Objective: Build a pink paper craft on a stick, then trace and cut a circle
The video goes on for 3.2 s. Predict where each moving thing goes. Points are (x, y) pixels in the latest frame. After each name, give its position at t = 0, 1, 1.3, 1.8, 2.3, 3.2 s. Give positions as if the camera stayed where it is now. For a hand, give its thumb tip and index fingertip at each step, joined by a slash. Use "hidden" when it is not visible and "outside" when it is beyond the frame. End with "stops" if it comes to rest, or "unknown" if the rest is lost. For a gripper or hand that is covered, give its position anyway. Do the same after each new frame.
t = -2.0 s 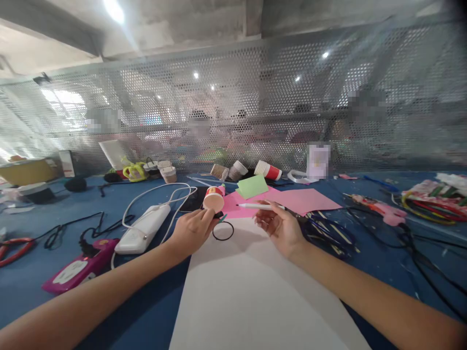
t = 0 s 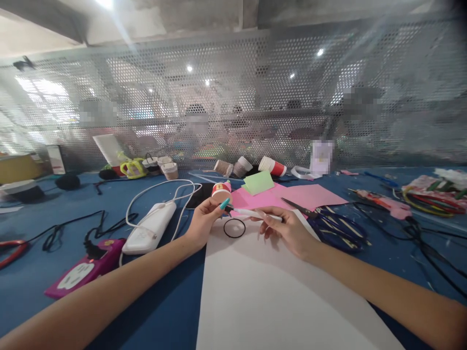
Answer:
white marker pen: (254, 214) (255, 254) (256, 261) (255, 258) (250, 225) (232, 203)
black marker cap: (228, 209) (233, 247) (239, 255) (240, 248) hidden hidden
blue-handled scissors: (330, 224) (330, 224) (330, 224) (330, 224) (330, 224) (322, 215)
left hand: (227, 206)/(221, 209) (234, 253)/(234, 253) (238, 256)/(241, 257) (240, 247)/(240, 256) (227, 221)/(230, 227) (233, 221)/(227, 216)
right hand: (262, 216)/(255, 211) (259, 264)/(260, 256) (264, 270)/(265, 258) (260, 265)/(263, 253) (261, 237)/(262, 224) (325, 229)/(327, 218)

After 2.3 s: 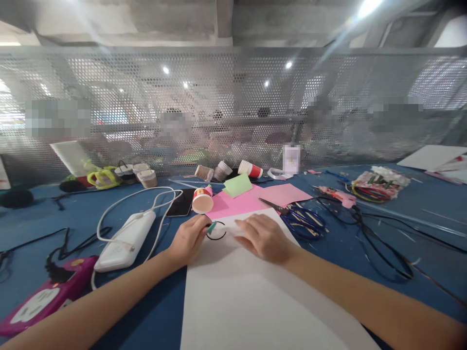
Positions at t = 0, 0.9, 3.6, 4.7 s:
white marker pen: (229, 228) (212, 209) hidden hidden
white foam sheet with a drawn circle: (252, 282) (252, 282) (220, 162) (206, 140)
blue-handled scissors: (296, 217) (292, 213) (314, 183) (258, 244)
left hand: (207, 227)/(211, 232) (214, 226)/(208, 222) (208, 216)/(200, 191) (210, 214)/(192, 184)
right hand: (238, 238)/(239, 226) (294, 225)/(296, 215) (325, 165)/(302, 177) (242, 237)/(244, 256)

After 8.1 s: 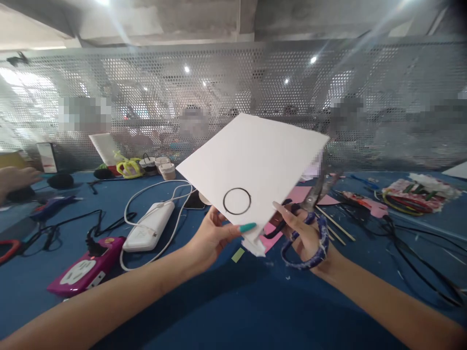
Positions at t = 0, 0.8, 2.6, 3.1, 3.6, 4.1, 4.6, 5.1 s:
white foam sheet with a drawn circle: (252, 167) (187, 171) hidden hidden (219, 151) (235, 176) (239, 178) (239, 178)
blue-handled scissors: (305, 222) hidden (273, 234) (275, 234) (299, 204) (311, 199) stops
left hand: (248, 231)/(236, 201) (200, 188)/(228, 196) unknown

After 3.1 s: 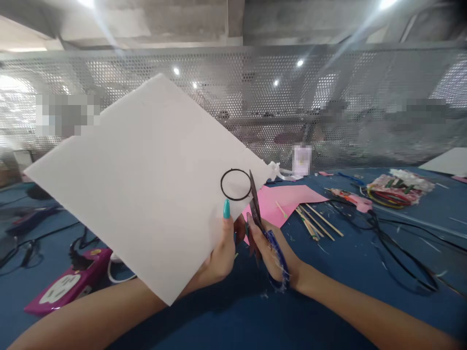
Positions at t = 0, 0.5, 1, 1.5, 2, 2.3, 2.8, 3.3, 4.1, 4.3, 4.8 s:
white foam sheet with a drawn circle: hidden (208, 156) (227, 179) (230, 181) stops
blue-handled scissors: (266, 236) (289, 205) (300, 199) stops
right hand: (248, 219)/(250, 238) (276, 193)/(277, 212) (288, 188)/(292, 207) (289, 190)/(294, 207) (289, 190)/(295, 207) (288, 192)/(295, 208) (288, 189)/(288, 203) (288, 191)/(293, 208) stops

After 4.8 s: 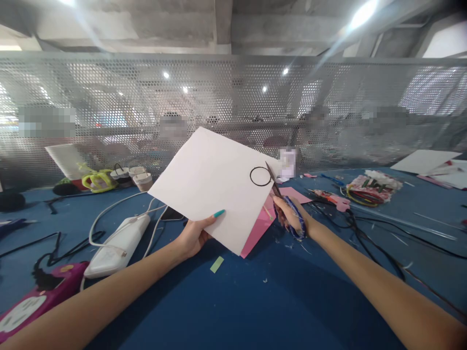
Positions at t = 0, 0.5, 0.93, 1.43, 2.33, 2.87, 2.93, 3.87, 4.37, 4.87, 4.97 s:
left hand: (218, 216)/(212, 204) (213, 213)/(212, 204) (213, 214)/(212, 204) (214, 214)/(211, 203) (213, 214)/(212, 203) (208, 210)/(207, 200) (206, 209)/(204, 198) (205, 210)/(206, 200) (205, 211)/(207, 204) stops

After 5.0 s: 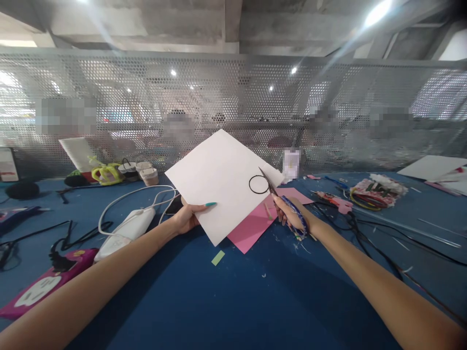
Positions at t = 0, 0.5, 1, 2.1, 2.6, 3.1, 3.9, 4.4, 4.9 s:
white foam sheet with a drawn circle: (222, 183) (222, 183) (223, 175) (225, 172) (224, 172) (226, 176) (226, 173) (231, 157) (214, 162)
blue-handled scissors: (283, 205) (282, 204) (284, 202) (281, 207) (281, 209) (281, 209) (279, 210) (275, 208) (263, 222)
left hand: (208, 207)/(210, 200) (208, 207)/(209, 198) (205, 195)/(201, 188) (201, 187)/(196, 182) (200, 186)/(197, 181) (199, 188)/(196, 184) (196, 184)/(195, 173) (168, 164)/(184, 169) (218, 195)/(217, 187)

